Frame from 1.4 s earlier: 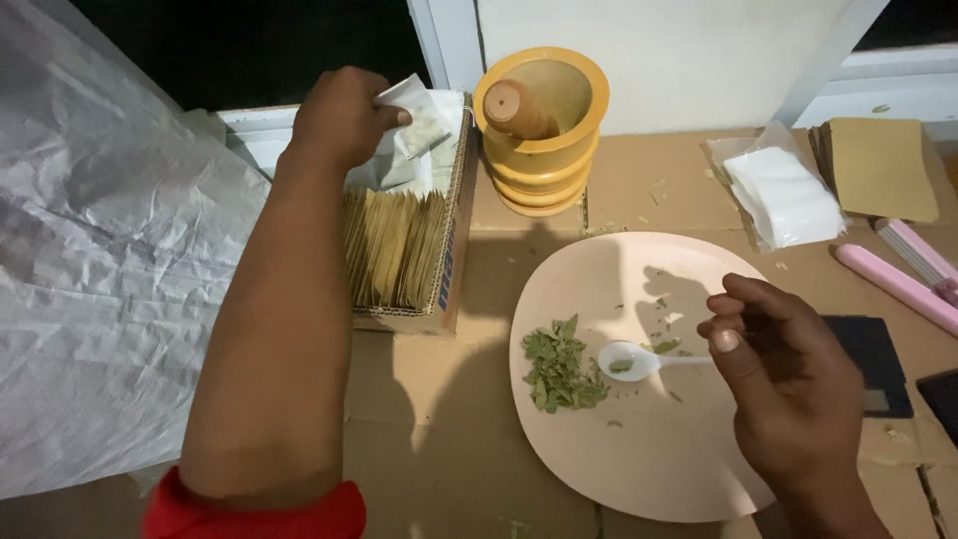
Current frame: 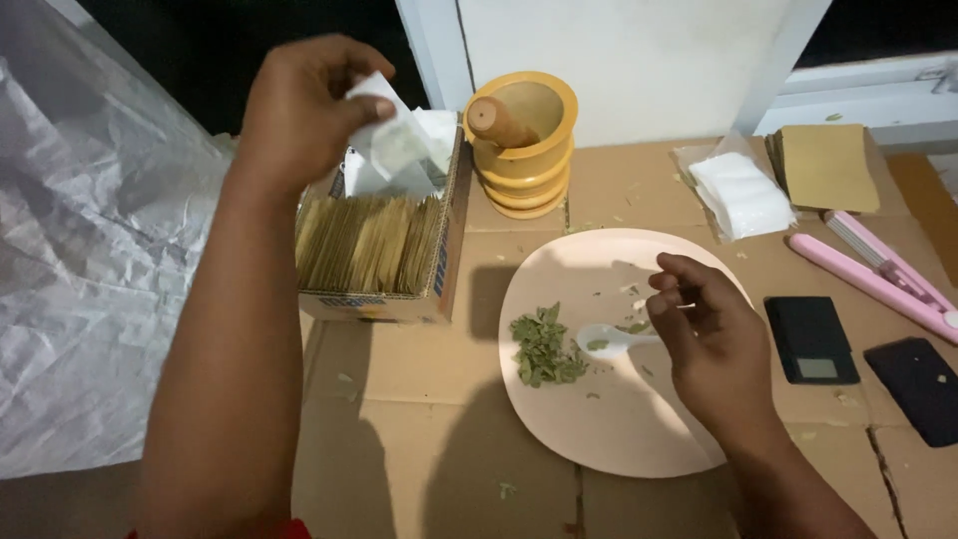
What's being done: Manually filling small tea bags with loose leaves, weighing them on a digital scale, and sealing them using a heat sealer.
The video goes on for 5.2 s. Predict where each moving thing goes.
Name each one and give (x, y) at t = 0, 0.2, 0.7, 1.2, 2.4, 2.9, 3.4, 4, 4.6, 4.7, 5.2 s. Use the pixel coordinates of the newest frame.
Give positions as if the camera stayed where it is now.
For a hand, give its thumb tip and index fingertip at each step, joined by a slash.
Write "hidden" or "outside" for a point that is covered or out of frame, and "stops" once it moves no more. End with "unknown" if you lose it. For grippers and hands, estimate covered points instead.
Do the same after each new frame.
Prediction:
small white tea bag with string: (389, 129) (441, 211) (568, 335) (587, 314) (593, 316) stops
left hand: (395, 109)/(391, 74) (447, 200)/(446, 169) (594, 314)/(591, 279) (578, 312)/(575, 278) (576, 306)/(575, 274) (575, 306)/(579, 279) (584, 314)/(582, 285) (587, 317)/(584, 295) (588, 323)/(585, 299) stops
right hand: (656, 295)/(660, 264) (643, 301)/(644, 266) (594, 340)/(603, 277) (601, 328)/(609, 276) (621, 319)/(625, 274) (619, 321)/(623, 275) (617, 321)/(625, 273) (607, 323)/(606, 295) (597, 333)/(602, 311) (597, 335)/(604, 316) (609, 324)/(615, 316)

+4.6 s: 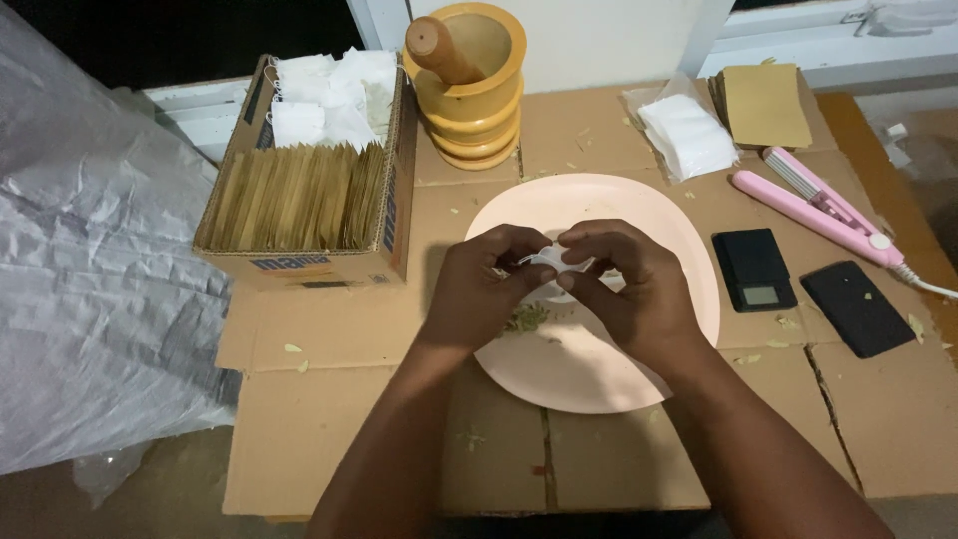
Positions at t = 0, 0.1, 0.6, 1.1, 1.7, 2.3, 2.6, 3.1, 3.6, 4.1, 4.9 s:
left hand: (549, 270)/(545, 246) (552, 270)/(545, 244) (555, 274)/(549, 245) (543, 270)/(542, 252) (542, 271)/(544, 249) (544, 276)/(544, 254) (543, 279)/(540, 258) (541, 283)/(541, 265) (543, 282)/(543, 268) (544, 285)/(540, 276) (548, 288)/(549, 272)
right hand: (559, 277)/(563, 254) (559, 279)/(566, 259) (571, 267)/(577, 258) (573, 266)/(573, 248) (580, 258)/(580, 249) (582, 252)/(583, 246) (578, 255)/(581, 248) stops

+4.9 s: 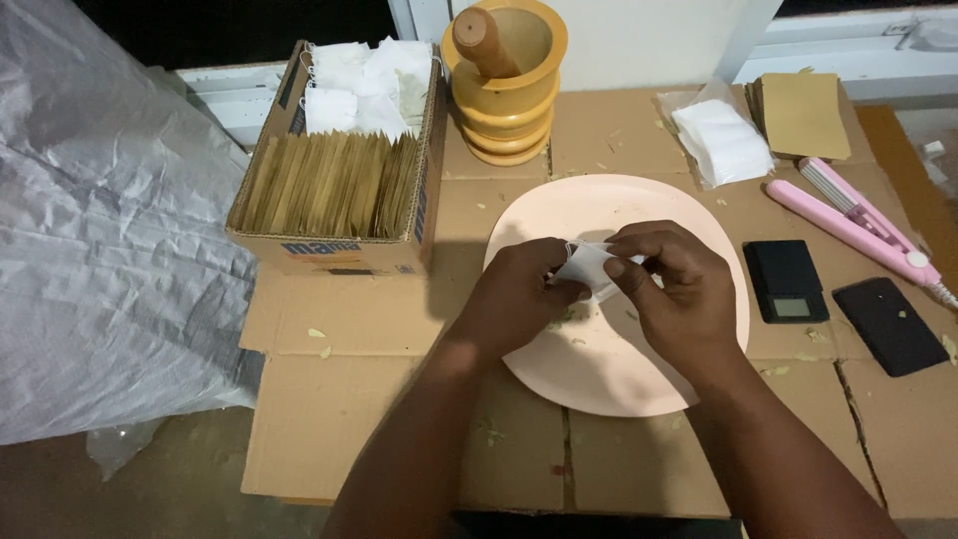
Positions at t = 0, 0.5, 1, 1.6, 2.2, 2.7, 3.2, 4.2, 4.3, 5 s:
left hand: (576, 287)/(578, 271) (576, 286)/(579, 270) (582, 272)/(581, 259) (571, 266)/(567, 258) (578, 268)/(546, 283) (577, 271)/(556, 284) (579, 272)/(552, 285) (562, 268)/(565, 258) (561, 269)/(564, 258) (569, 266)/(573, 259)
right hand: (610, 257)/(613, 251) (611, 255)/(612, 249) (611, 257)/(612, 248) (664, 229)/(664, 220) (849, 314)/(825, 285) (841, 333)/(819, 284) (882, 305)/(862, 267) (869, 265)/(829, 240) stops

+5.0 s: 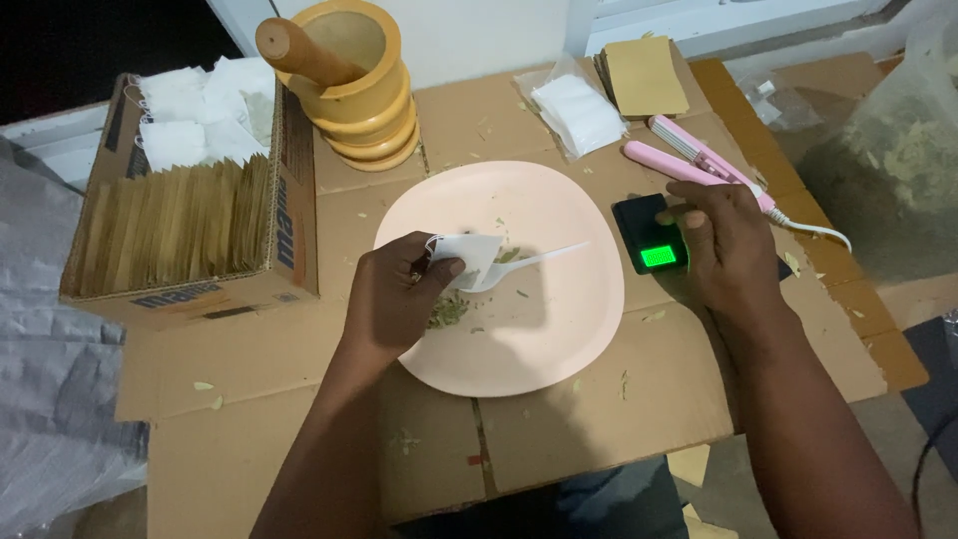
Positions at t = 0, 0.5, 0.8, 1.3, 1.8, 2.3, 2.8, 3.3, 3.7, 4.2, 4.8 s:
small white tea bag with string: (469, 258) (468, 259) (468, 259) (469, 259) (473, 260) (490, 269) (656, 187) (649, 202) (642, 210) stops
left hand: (446, 259)/(451, 250) (447, 260)/(451, 249) (447, 260)/(451, 249) (446, 261)/(450, 251) (449, 262)/(453, 252) (481, 272)/(476, 264) (464, 258)/(464, 241) (464, 262)/(465, 246) (467, 262)/(467, 248) (455, 254)/(454, 241) (456, 255)/(456, 243)
right hand: (697, 206)/(671, 186) (696, 207)/(671, 189) (699, 204)/(671, 187) (697, 207)/(671, 188) (694, 208)/(667, 193) (521, 272)/(512, 255) (688, 186)/(687, 191) (673, 190)/(679, 202) (688, 186)/(683, 178) (751, 173)/(749, 152) (757, 173)/(754, 155)

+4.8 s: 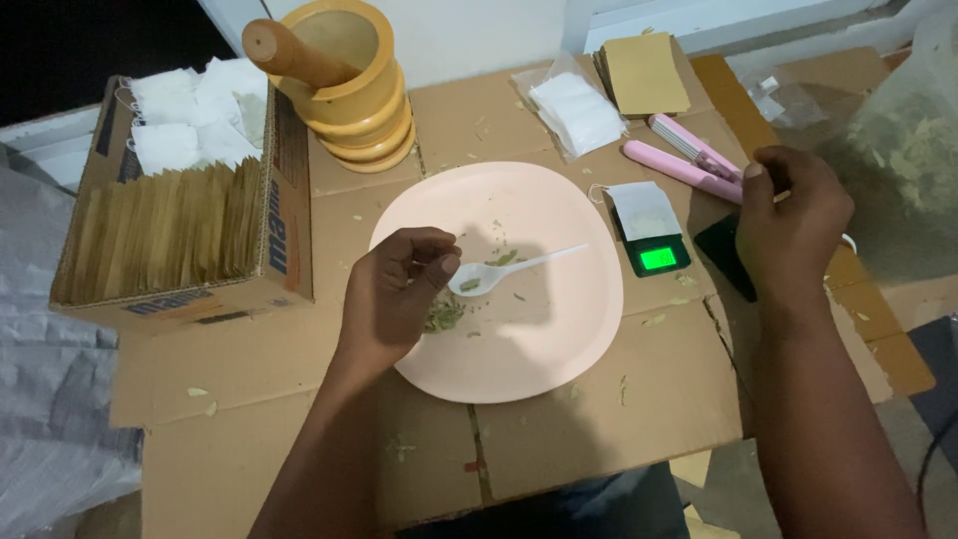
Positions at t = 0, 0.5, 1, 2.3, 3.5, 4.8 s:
small white tea bag with string: (642, 211) (642, 211) (642, 211) (637, 212) (399, 238) (428, 247)
white plastic spoon: (519, 265) (519, 265) (519, 265) (519, 265) (505, 268) (501, 203)
left hand: (452, 260)/(451, 247) (454, 259)/(454, 247) (455, 261)/(456, 251) (452, 256)/(452, 246) (377, 223)/(376, 217) (409, 246)/(402, 231)
right hand: (760, 173)/(756, 155) (760, 170)/(755, 154) (747, 169)/(745, 150) (628, 172)/(632, 155) (522, 277)/(507, 265) (519, 197)/(518, 197)

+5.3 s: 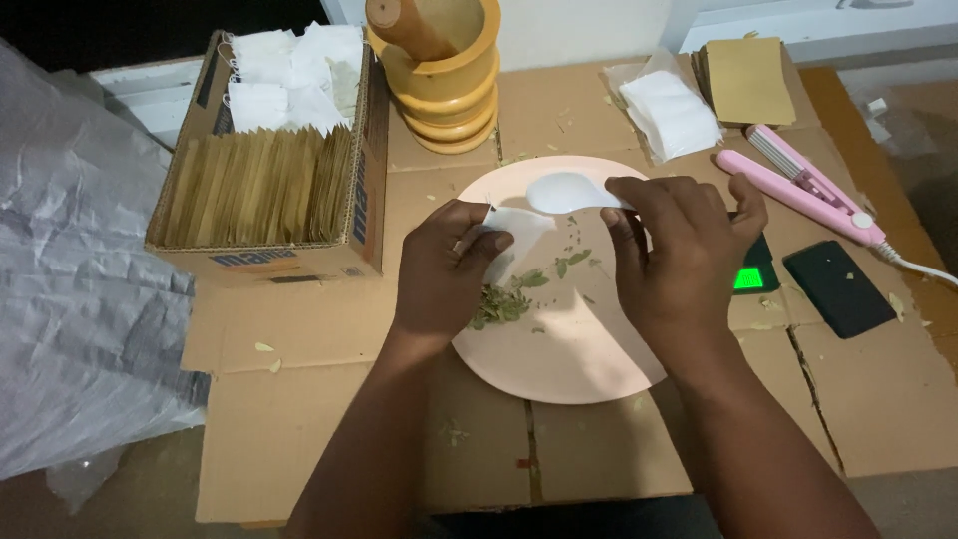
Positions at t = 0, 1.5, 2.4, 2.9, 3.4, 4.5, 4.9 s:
small white tea bag with string: (515, 237) (537, 254) (530, 232) (535, 218) stops
white plastic spoon: (614, 198) (581, 242) (619, 209) (646, 195) (648, 191) (630, 198) (630, 197)
left hand: (503, 237)/(498, 231) (522, 244)/(525, 245) (515, 249)/(503, 200) (516, 254)/(507, 188) (506, 247)/(505, 191) (496, 241)/(502, 186) (493, 241)/(506, 188)
right hand: (613, 201)/(612, 191) (581, 252)/(569, 212) (629, 197)/(642, 191) (667, 185)/(677, 183) (667, 182)/(683, 184) (654, 189)/(667, 191) (657, 188)/(670, 190)

